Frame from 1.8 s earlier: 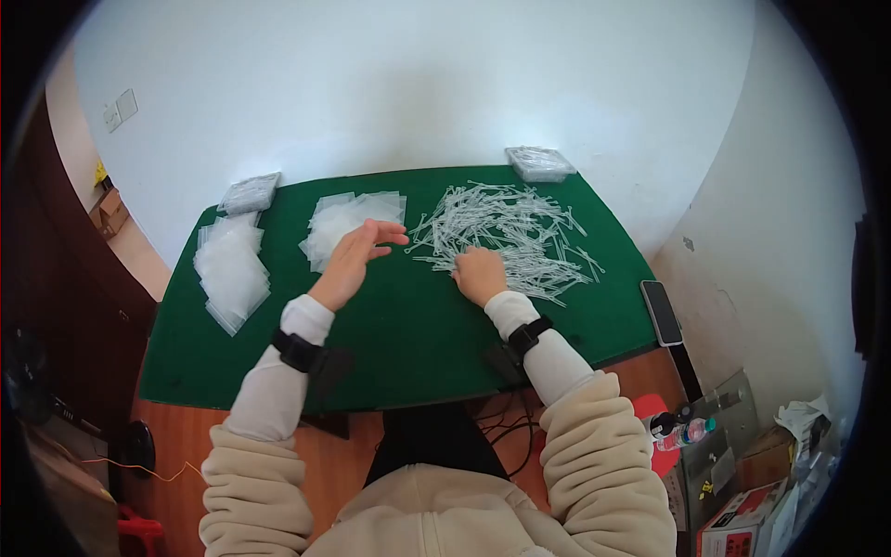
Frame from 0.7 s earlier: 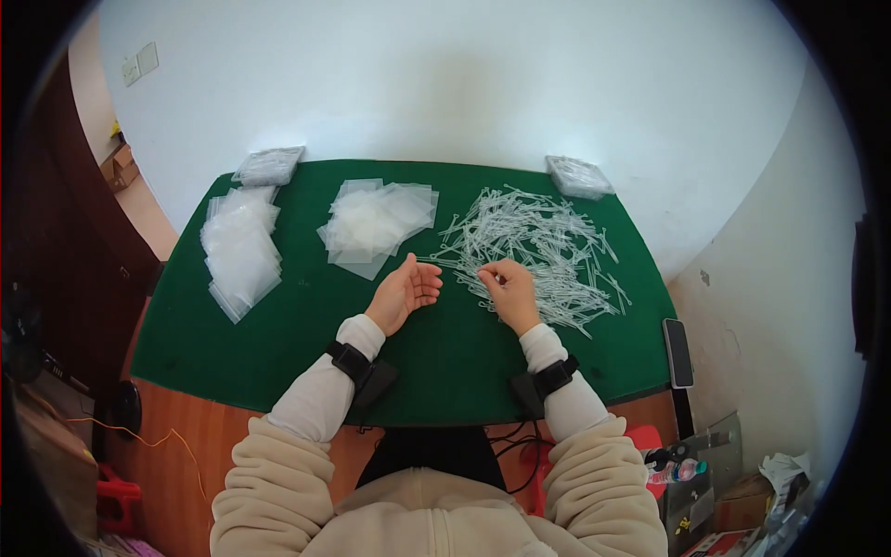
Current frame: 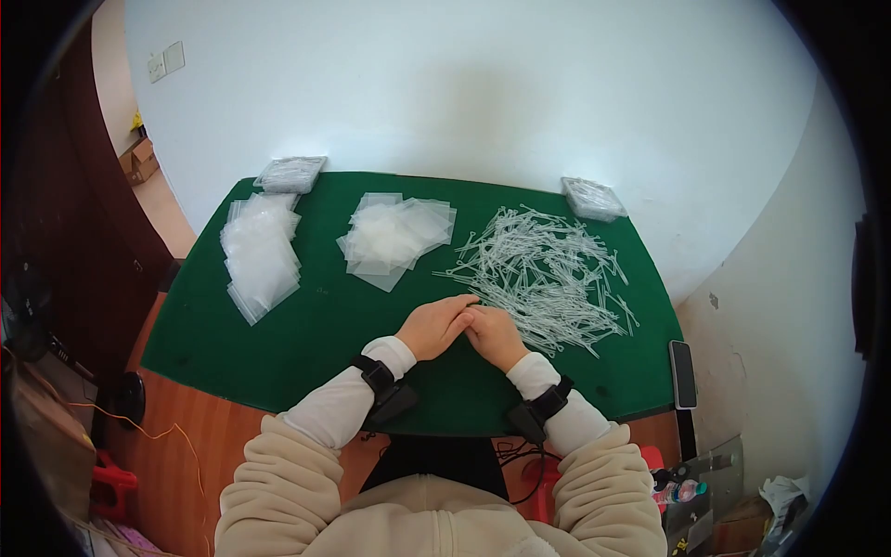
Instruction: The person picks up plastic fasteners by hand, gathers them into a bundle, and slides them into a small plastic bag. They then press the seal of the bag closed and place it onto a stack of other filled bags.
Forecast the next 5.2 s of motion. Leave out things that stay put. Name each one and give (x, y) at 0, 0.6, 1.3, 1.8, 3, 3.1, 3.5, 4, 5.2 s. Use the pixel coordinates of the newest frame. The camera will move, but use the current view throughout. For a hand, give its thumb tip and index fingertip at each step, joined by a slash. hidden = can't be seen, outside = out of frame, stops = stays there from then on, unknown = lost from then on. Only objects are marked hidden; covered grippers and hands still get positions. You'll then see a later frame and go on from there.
bundle of clear plastic fasteners: (469, 291) (439, 288) (443, 295) (463, 311) (466, 318) (463, 311) (433, 285) (443, 298) (466, 315)
left hand: (470, 317)/(474, 297) (434, 279)/(444, 281) (440, 286)/(450, 287) (460, 308)/(470, 313) (465, 314)/(474, 326) (462, 306)/(469, 319) (432, 281)/(445, 288) (442, 289)/(449, 301) (464, 308)/(470, 324)
right hand: (463, 324)/(460, 317) (495, 302)/(497, 300) (473, 312)/(467, 308) (475, 315)/(474, 303) (476, 310)/(470, 294) (483, 302)/(479, 288) (496, 306)/(498, 301) (497, 297)/(495, 298) (473, 309)/(471, 296)

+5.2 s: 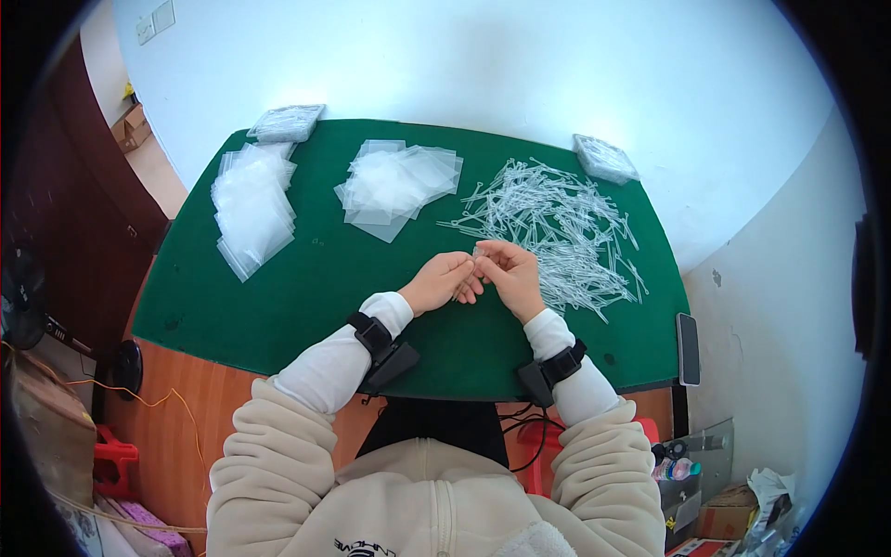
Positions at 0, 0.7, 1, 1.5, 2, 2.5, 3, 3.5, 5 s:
bundle of clear plastic fasteners: (473, 269) (473, 269) (473, 267) (472, 267) (442, 240) (452, 248) (462, 264) (474, 268) (448, 237)
left hand: (471, 261)/(477, 279) (475, 261)/(483, 276) (475, 259)/(484, 275) (473, 260)/(482, 276) (446, 237)/(455, 247) (454, 244)/(466, 254) (468, 256)/(480, 267) (475, 266)/(485, 276) (448, 232)/(462, 238)
right hand: (481, 262)/(479, 248) (484, 260)/(485, 246) (486, 259)/(486, 243) (484, 258)/(481, 244) (507, 261)/(508, 257) (510, 246)/(511, 248) (489, 256)/(488, 251) (489, 254)/(490, 250) (470, 266)/(469, 268)

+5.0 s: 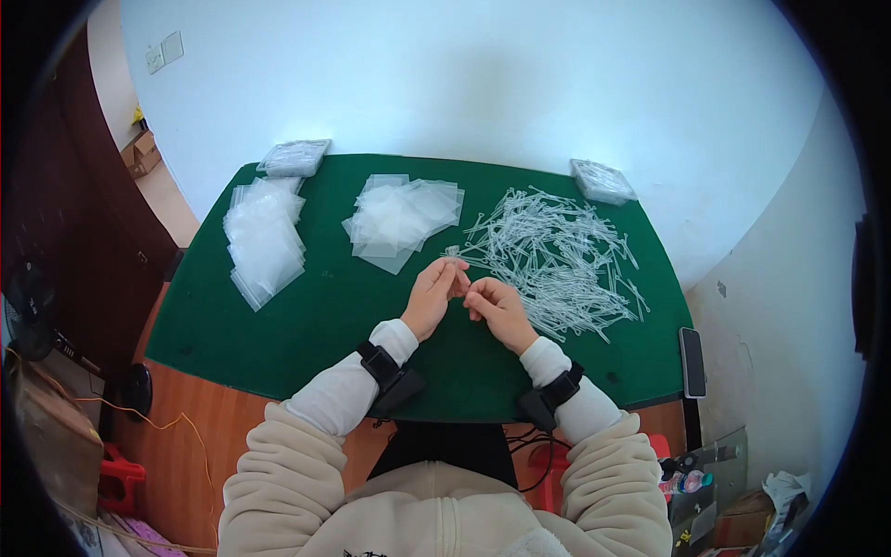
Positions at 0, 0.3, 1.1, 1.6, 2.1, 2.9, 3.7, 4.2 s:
bundle of clear plastic fasteners: (451, 267) (457, 270) (471, 289) (447, 268) (458, 284) (479, 298) stops
left hand: (450, 263)/(464, 268) (458, 267)/(472, 270) (469, 289)/(474, 296) (450, 267)/(461, 270) (463, 279)/(471, 284) (481, 299)/(492, 305) (478, 303)/(481, 308) (479, 297)/(489, 305)
right hand: (472, 294)/(472, 296) (472, 294)/(469, 292) (495, 286)/(498, 280) (511, 290)/(511, 288) (495, 282)/(491, 272) (492, 287)/(492, 270) stops

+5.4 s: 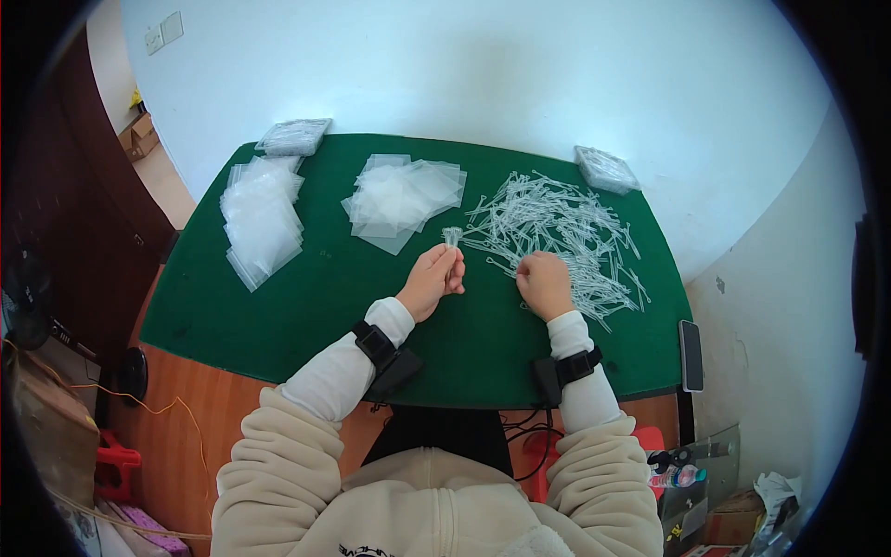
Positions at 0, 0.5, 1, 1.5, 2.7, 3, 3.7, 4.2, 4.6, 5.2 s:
bundle of clear plastic fasteners: (450, 252) (470, 268) (470, 270) (478, 276) (473, 276) (468, 269) (463, 258) (457, 255) (467, 258) (459, 255)
left hand: (456, 251)/(460, 260) (471, 271)/(482, 276) (474, 271)/(485, 275) (481, 277)/(491, 284) (476, 281)/(480, 286) (471, 274)/(475, 281) (463, 261)/(470, 270) (463, 254)/(475, 254) (473, 262)/(485, 266) (469, 263)/(479, 265)
right hand: (521, 274)/(524, 274) (514, 268)/(517, 268) (497, 268)/(498, 255) (497, 265)/(502, 256) (525, 271)/(529, 268) (523, 263)/(527, 266) (489, 282)/(490, 283) (484, 270)/(478, 273) (477, 276)/(470, 291) (480, 278)/(482, 279)

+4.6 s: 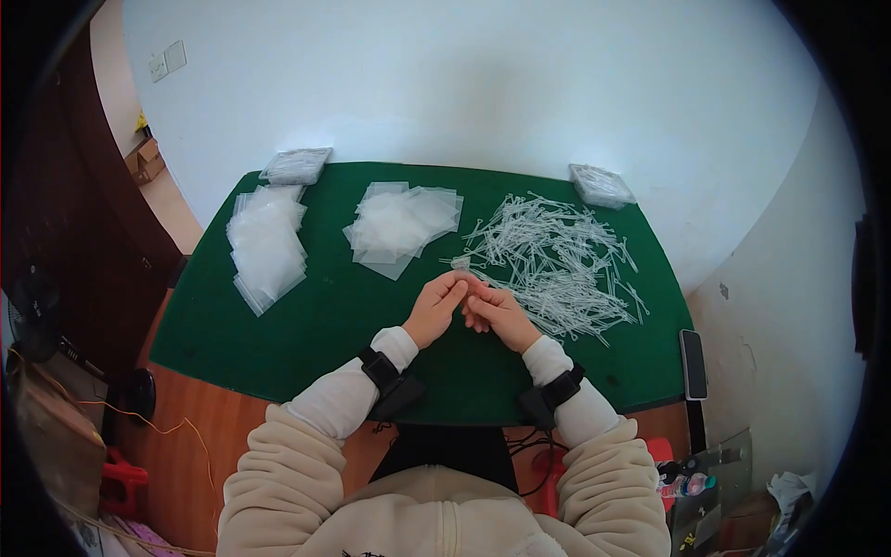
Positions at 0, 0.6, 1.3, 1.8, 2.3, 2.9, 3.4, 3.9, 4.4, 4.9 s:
bundle of clear plastic fasteners: (461, 278) (453, 276) (475, 294) (476, 299) (475, 299) (476, 296) (450, 276) (430, 271) (394, 246) (409, 250)
left hand: (466, 282)/(479, 286) (463, 284)/(473, 285) (475, 304)/(484, 304) (478, 309)/(489, 309) (478, 307)/(491, 307) (478, 306)/(489, 306) (454, 279)/(463, 285) (434, 271)/(438, 277) (388, 240)/(400, 248) (413, 247)/(422, 256)
right hand: (471, 296)/(465, 310) (475, 298)/(477, 298) (481, 295)/(484, 293) (479, 297)/(482, 296) (481, 296)/(484, 295) (482, 293)/(485, 292) (473, 277)/(473, 273) (482, 276)/(482, 276) (490, 264)/(490, 263) (473, 275)/(469, 269)

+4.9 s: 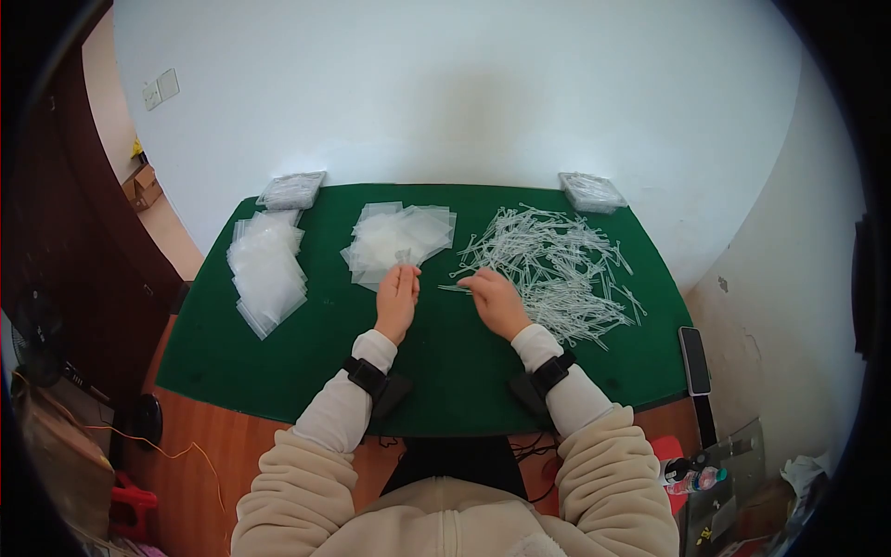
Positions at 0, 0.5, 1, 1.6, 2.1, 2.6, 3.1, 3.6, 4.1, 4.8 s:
bundle of clear plastic fasteners: (406, 270) (443, 294) (455, 305) (456, 310) (421, 285) (442, 293) (454, 308) stops
left hand: (410, 266)/(419, 275) (445, 292)/(449, 303) (458, 306)/(466, 317) (459, 312)/(467, 317) (429, 279)/(438, 281) (442, 293)/(448, 291) (458, 309)/(468, 311) (459, 307)/(470, 310) (460, 310)/(458, 310) (459, 311)/(459, 308)
right hand: (470, 291)/(465, 285) (464, 306)/(463, 297) (466, 296)/(457, 276) (489, 288)/(488, 276) (488, 290)/(489, 288) (467, 307)/(457, 301) (467, 298)/(462, 277) (466, 297)/(460, 282) (460, 306)/(461, 302) (456, 309)/(458, 304)

